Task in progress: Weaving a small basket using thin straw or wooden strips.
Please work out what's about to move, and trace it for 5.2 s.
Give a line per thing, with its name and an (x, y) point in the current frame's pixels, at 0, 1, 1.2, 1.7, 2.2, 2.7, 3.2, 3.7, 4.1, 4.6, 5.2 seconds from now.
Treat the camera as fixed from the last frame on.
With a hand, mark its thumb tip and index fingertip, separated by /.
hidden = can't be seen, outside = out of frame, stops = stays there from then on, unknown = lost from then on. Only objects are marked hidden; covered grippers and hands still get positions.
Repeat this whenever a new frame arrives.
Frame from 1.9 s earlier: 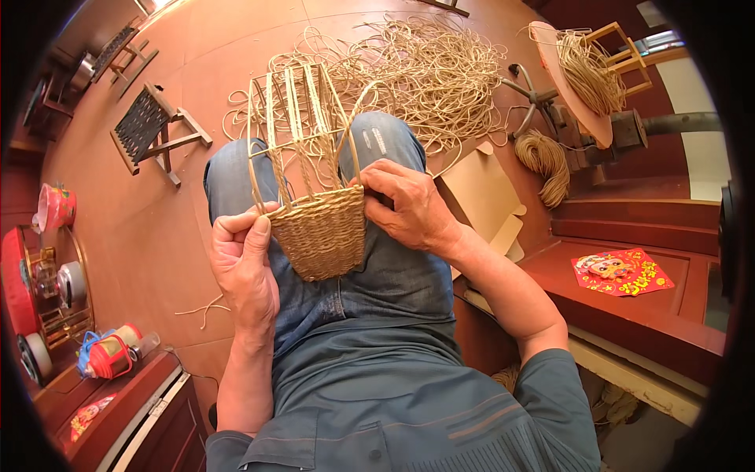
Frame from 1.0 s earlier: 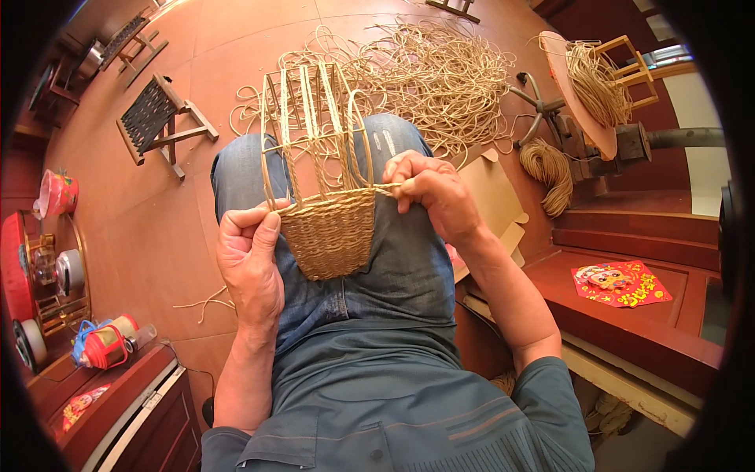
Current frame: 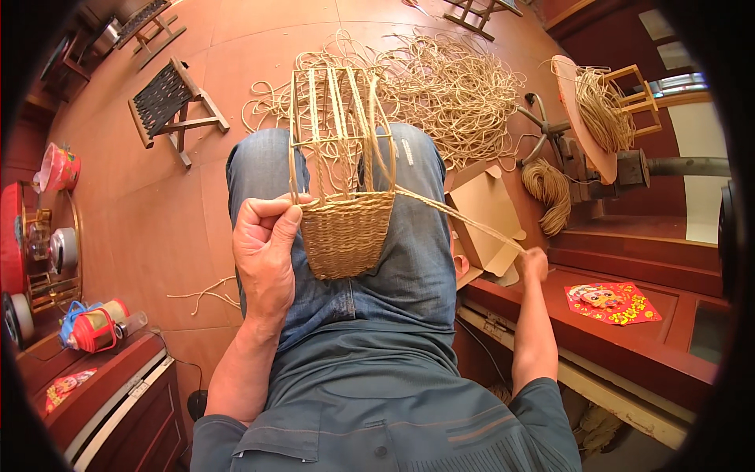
long straw weaving strand: (460, 216) (456, 179) (490, 191) (410, 180) (455, 176) (455, 193) (409, 183) (489, 195) (426, 188) (433, 174) (395, 184)
right hand: (521, 251)/(526, 252) (506, 182)/(508, 177) (548, 200)/(554, 199) (417, 187)/(415, 174) (484, 182)/(487, 182) (511, 168)/(509, 160) (417, 190)/(418, 181) (558, 206)/(559, 205) (456, 173)/(452, 156) (464, 174)/(467, 171) (449, 171)/(442, 156)

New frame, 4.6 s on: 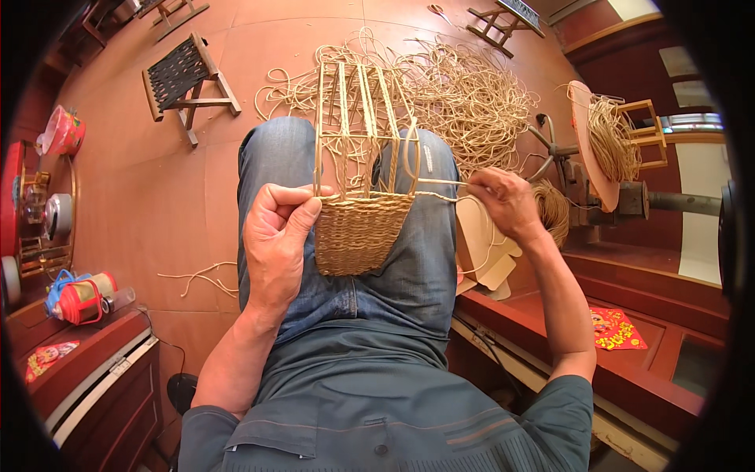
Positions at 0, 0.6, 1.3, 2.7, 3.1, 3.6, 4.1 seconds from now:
partly woven straw basket: (362, 181) (360, 173) (358, 175) (367, 161) stops
long straw weaving strand: (444, 183) (407, 189) (433, 193) (440, 163) (436, 164) (444, 146) (442, 142)
left hand: (315, 200)/(308, 197) (314, 194)/(308, 193) (311, 199)/(306, 195) (391, 191)/(384, 189) (392, 175)/(388, 170) (390, 166)/(406, 125) (386, 176)/(402, 126)
right hand: (474, 187)/(477, 184) (462, 183)/(456, 167) (477, 184)/(475, 162) (422, 220)/(431, 201) (397, 188)/(401, 165) (395, 183)/(406, 156) (394, 188)/(402, 163)

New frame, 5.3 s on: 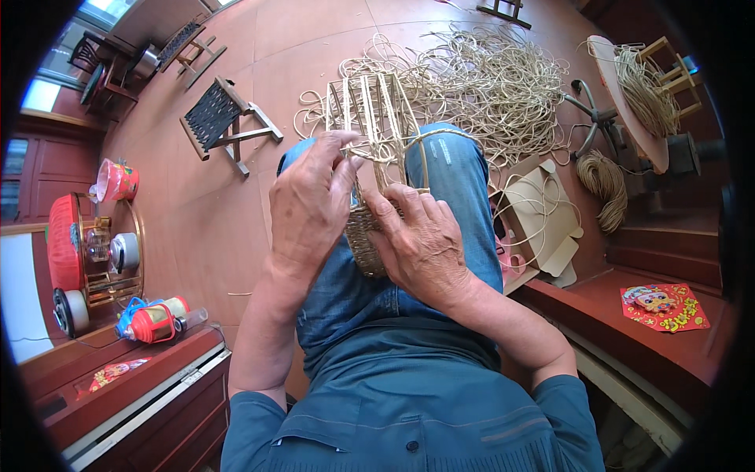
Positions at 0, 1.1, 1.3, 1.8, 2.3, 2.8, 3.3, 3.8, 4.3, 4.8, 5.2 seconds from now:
long straw weaving strand: (432, 132) (336, 188) (331, 191) (329, 194) (343, 188) (339, 190) (330, 192) (315, 185) (310, 187) (235, 208) (326, 174)
left hand: (357, 160)/(355, 142) (294, 209)/(300, 190) (292, 209)/(298, 192) (309, 211)/(305, 192) (333, 219)/(332, 204) (325, 216)/(321, 213) (310, 210)/(307, 207) (289, 189)/(283, 182) (270, 190)/(268, 186) (135, 236)/(138, 246) (304, 181)/(303, 178)
right hand: (381, 235)/(370, 190) (379, 231)/(370, 200) (377, 227)/(370, 200) (360, 212)/(359, 205) (359, 209)/(360, 207) (355, 214)/(354, 209) (343, 206)/(360, 213) (345, 212)/(352, 208) (336, 216)/(350, 214) (329, 216)/(350, 221) (335, 214)/(355, 219)

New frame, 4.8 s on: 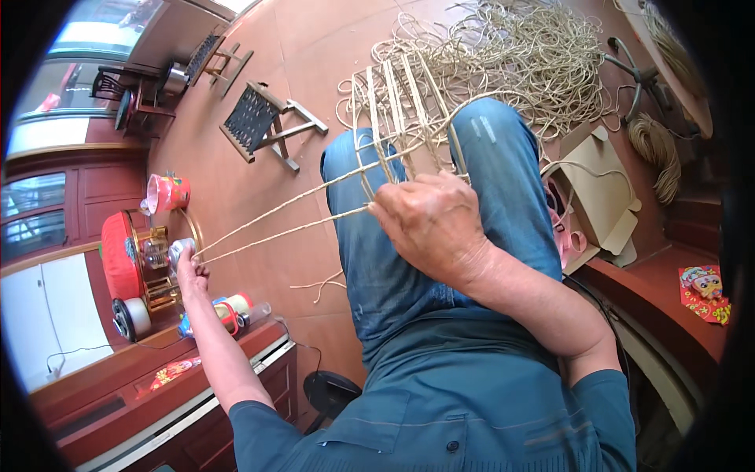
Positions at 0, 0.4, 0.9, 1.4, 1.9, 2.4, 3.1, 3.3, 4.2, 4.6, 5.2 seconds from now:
partly woven straw basket: (410, 163) (416, 162) (415, 161) (410, 154) (410, 159) (401, 157) (410, 158) (418, 157) (414, 159) (433, 159) (438, 154)
long straw weaving strand: (289, 202) (371, 164) (286, 170) (302, 175) (380, 150) (281, 192) (282, 197) (339, 174) (291, 243) (337, 202) (334, 174)
left hand: (191, 239)/(194, 247) (348, 173)/(348, 170) (217, 194)/(216, 188) (241, 201)/(248, 212) (348, 160)/(352, 171) (208, 210)/(207, 205) (212, 227)/(210, 232) (293, 158)/(300, 146) (213, 306)/(212, 307) (377, 208)/(375, 195) (386, 195)/(384, 177)
right hand: (376, 208)/(398, 211) (382, 205)/(404, 209) (381, 204)/(401, 207) (380, 206)/(400, 212) (380, 209)/(400, 215) (376, 206)/(395, 209) (382, 204)/(398, 208) (385, 207)/(403, 209) (382, 206)/(401, 209) (390, 200)/(409, 203) (413, 189)/(409, 181)

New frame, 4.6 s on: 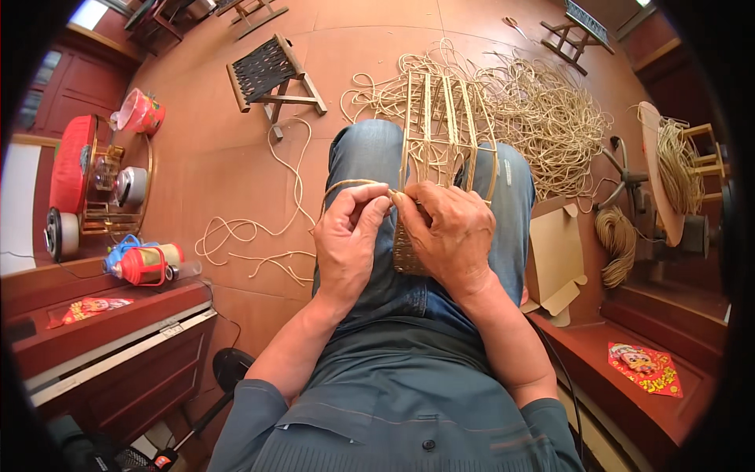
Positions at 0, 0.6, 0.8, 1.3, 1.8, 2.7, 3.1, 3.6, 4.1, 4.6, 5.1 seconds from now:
long straw weaving strand: (344, 183) (353, 155) (354, 150) (357, 167) (346, 222) (418, 303) (397, 315) (401, 316) stops
left hand: (383, 203)/(384, 189) (397, 193)/(398, 176) (401, 191)/(399, 163) (405, 213)/(400, 188) (200, 221)/(206, 233) (319, 199)/(318, 185) (387, 197)/(386, 196) (402, 181)/(402, 177) (399, 176)/(403, 172) (404, 181)/(418, 174) (398, 179)/(399, 164)
right hand: (403, 199)/(419, 209) (430, 196)/(430, 188) (430, 192)/(423, 172) (427, 206)/(432, 199) (644, 182)/(631, 198) (627, 215)/(625, 212) (472, 249)/(481, 233) (567, 225)/(569, 222) (471, 188)/(470, 179) (445, 190)/(445, 181) (427, 187)/(426, 174)

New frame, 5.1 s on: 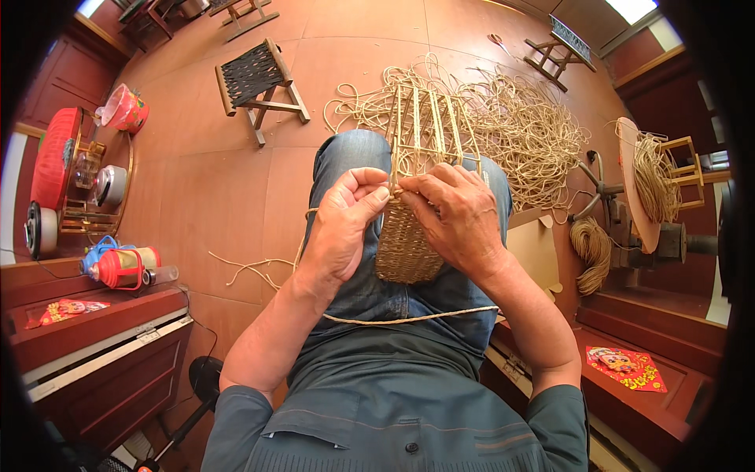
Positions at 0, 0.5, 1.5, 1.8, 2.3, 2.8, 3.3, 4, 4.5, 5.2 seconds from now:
long straw weaving strand: (389, 322) (391, 318) (332, 194) (331, 197) (329, 202) (329, 193) (420, 160) (384, 182) (376, 184) (365, 183)
left hand: (383, 188)/(383, 174) (386, 201)/(393, 188) (417, 203)/(418, 197) (416, 205)/(419, 194) (438, 228)/(457, 202) (438, 232)/(455, 198) (446, 233)/(457, 195) (452, 222)/(454, 203) (456, 228)/(458, 205) (451, 228)/(458, 204)
right hand: (411, 195)/(410, 183) (433, 221)/(452, 223) (443, 181)/(441, 125) (441, 186)/(445, 129) (509, 200)/(513, 185) (461, 187)/(466, 184) (552, 161)/(539, 161) (491, 205)/(486, 191) (469, 219)/(459, 197) (460, 223)/(462, 210)

